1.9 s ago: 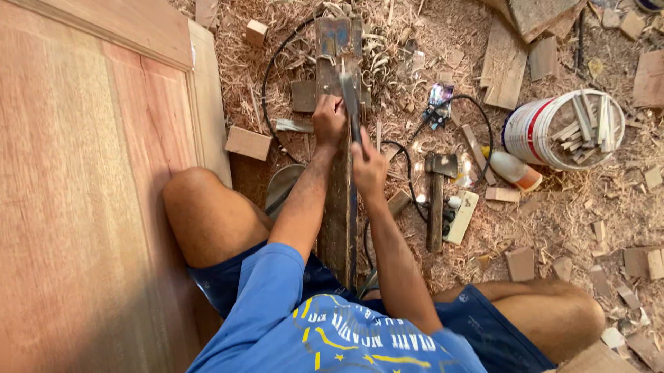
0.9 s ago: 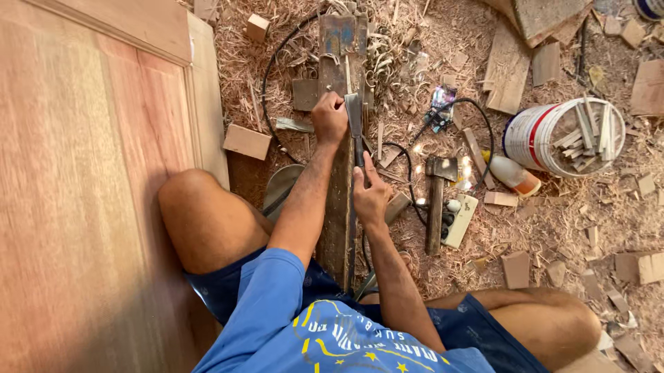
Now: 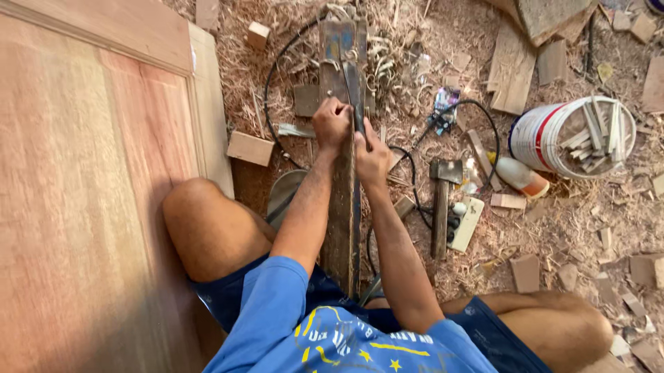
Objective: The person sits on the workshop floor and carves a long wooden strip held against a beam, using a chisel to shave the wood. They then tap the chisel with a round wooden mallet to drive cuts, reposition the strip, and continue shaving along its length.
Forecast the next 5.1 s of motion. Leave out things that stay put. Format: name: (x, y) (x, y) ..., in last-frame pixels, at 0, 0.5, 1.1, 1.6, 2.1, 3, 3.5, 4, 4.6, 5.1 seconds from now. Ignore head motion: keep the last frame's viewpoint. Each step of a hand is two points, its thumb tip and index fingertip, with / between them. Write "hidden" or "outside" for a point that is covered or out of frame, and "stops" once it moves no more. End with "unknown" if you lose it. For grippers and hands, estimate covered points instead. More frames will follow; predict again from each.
metal chisel with dark handle: (358, 108) (356, 134) (356, 123) (357, 104) (357, 116) (358, 130) (360, 106) (384, 138) (384, 162) (384, 162)
left hand: (347, 104)/(343, 110) (346, 105)/(342, 111) (345, 103)/(341, 109) (348, 102)/(343, 94) (346, 99)/(344, 102) (345, 101)/(344, 104) (351, 101)/(347, 99) (339, 104)/(348, 107) (356, 150)/(360, 156) (351, 145)/(350, 145)
right hand: (360, 139)/(370, 122) (359, 153)/(368, 138) (358, 143)/(366, 128) (362, 130)/(368, 116) (356, 145)/(365, 128) (359, 149)/(369, 133) (367, 134)/(368, 124) (379, 150)/(379, 149) (565, 144)/(539, 152) (471, 157)/(471, 153)

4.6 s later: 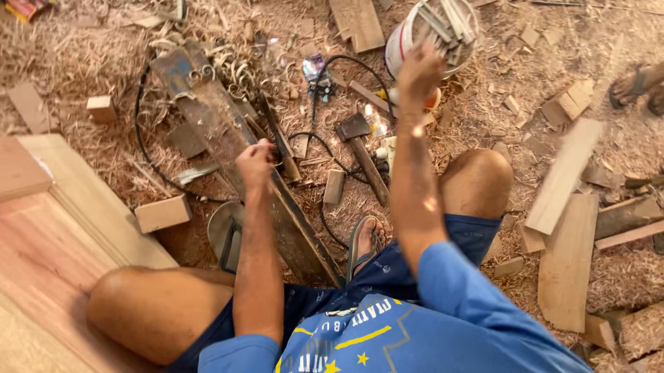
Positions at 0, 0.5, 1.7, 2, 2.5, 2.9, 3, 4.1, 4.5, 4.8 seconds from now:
metal chisel with dark handle: (279, 138) (279, 138) (279, 138) (279, 138) (277, 126) (278, 125) (278, 121) (256, 110) (240, 115) (243, 118)
thin wooden stick: hidden hidden (267, 125) (236, 119) (211, 112) (212, 115) (209, 116) (211, 94) (207, 86) (211, 91)
left hand: (265, 143)/(273, 146) (254, 140)/(253, 141) (264, 141)/(257, 125) (222, 112)/(234, 110) (196, 105)/(212, 102) (225, 120)/(226, 114) (220, 122)/(224, 119) (220, 102)/(219, 99) (215, 94)/(212, 92) (224, 101)/(218, 103)
right hand: (423, 35)/(410, 53) (362, 90)/(360, 87) (274, 130)/(274, 114) (279, 120)/(276, 118) (279, 152)/(291, 129) (278, 143)/(285, 141) (278, 137)/(284, 136) (268, 133)/(270, 108) (255, 131)/(252, 111) (258, 135)/(256, 116)

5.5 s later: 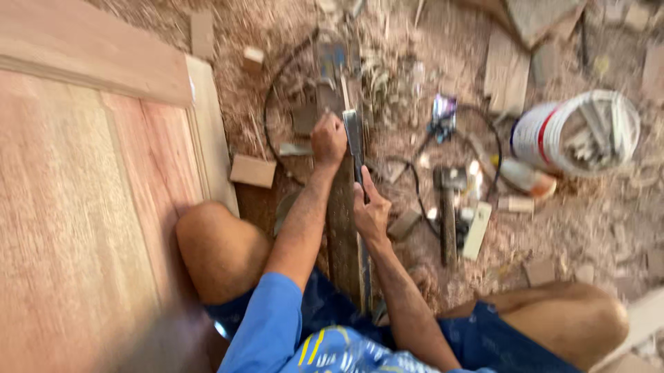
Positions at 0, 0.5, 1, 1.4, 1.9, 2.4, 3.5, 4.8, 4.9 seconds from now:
metal chisel with dark handle: (357, 157) (357, 138) (355, 127) (359, 153) (354, 133) (356, 139) (356, 126) (352, 126) (358, 138)
right hand: (356, 180)/(366, 158) (359, 167)/(365, 149) (359, 158)/(365, 141) (362, 181)/(369, 163) (360, 164)/(366, 148) (361, 149)/(366, 132) stops

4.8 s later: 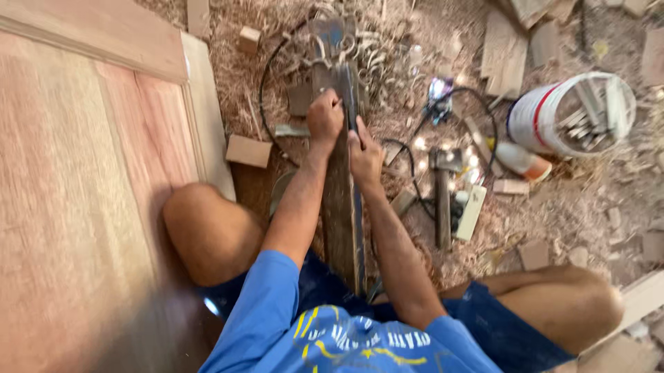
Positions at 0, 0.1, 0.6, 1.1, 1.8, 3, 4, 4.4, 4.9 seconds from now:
metal chisel with dark handle: (351, 108) (358, 121) (361, 93) (362, 112) (358, 124) (370, 103) (358, 114) (357, 98) (379, 136)
left hand: (340, 98)/(336, 102) (339, 95)/(335, 103) (351, 87)/(343, 96) (349, 87)/(347, 87) (341, 94)/(343, 97) (354, 88)/(348, 84) (346, 100)/(346, 103) (347, 96)/(345, 92) (332, 82)/(334, 82)
right hand: (353, 136)/(361, 120) (357, 136)/(366, 120) (362, 119)/(368, 104) (366, 129)/(375, 113) (364, 141)/(372, 125) (377, 122)/(378, 109) (362, 135)/(368, 119) (362, 127)/(367, 113) (367, 145)/(374, 134)

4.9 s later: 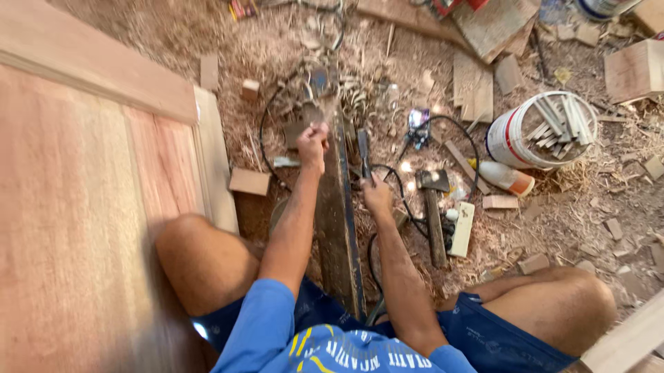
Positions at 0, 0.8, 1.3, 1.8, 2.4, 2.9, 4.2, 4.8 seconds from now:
thin wooden stick: (327, 119) (375, 156) (369, 167) (382, 163) hidden hidden hidden hidden
left hand: (325, 125)/(327, 125) (310, 146)/(310, 148) (313, 152)/(304, 146) (303, 169)/(298, 161) (303, 180)/(297, 165) (308, 185)/(300, 174) (304, 161)/(297, 151) (340, 146)/(343, 140)
right hand: (362, 179)/(369, 169) (374, 154)/(370, 147) (365, 168)/(365, 161) (375, 171)/(374, 160) (496, 158)/(493, 156) (501, 147)/(500, 146) (350, 156)/(354, 139) (359, 159)/(355, 155)

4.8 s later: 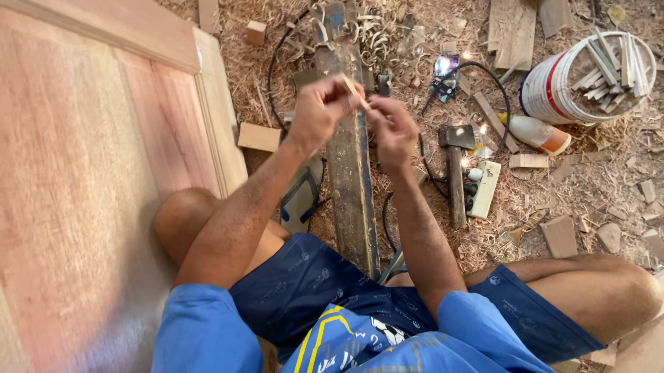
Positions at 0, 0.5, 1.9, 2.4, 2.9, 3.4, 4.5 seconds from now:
metal chisel with dark handle: (383, 95) (385, 115) (368, 99) (367, 128) (370, 119) (369, 95) (369, 105)
thin wooden stick: (356, 95) (317, 71) (348, 72) (357, 70) (361, 66) hidden (355, 55)
left hand: (355, 97)/(358, 89) (309, 55)/(321, 58) (352, 87)/(349, 86) (352, 91)/(348, 96) (356, 91)/(352, 97) (361, 88)/(353, 96) (357, 78)/(349, 85)
right hand: (375, 112)/(371, 108) (377, 147)/(395, 135) (372, 121)/(380, 99) (366, 159)/(378, 137) (369, 143)/(380, 123) (373, 126)/(382, 106) (370, 120)/(379, 100)

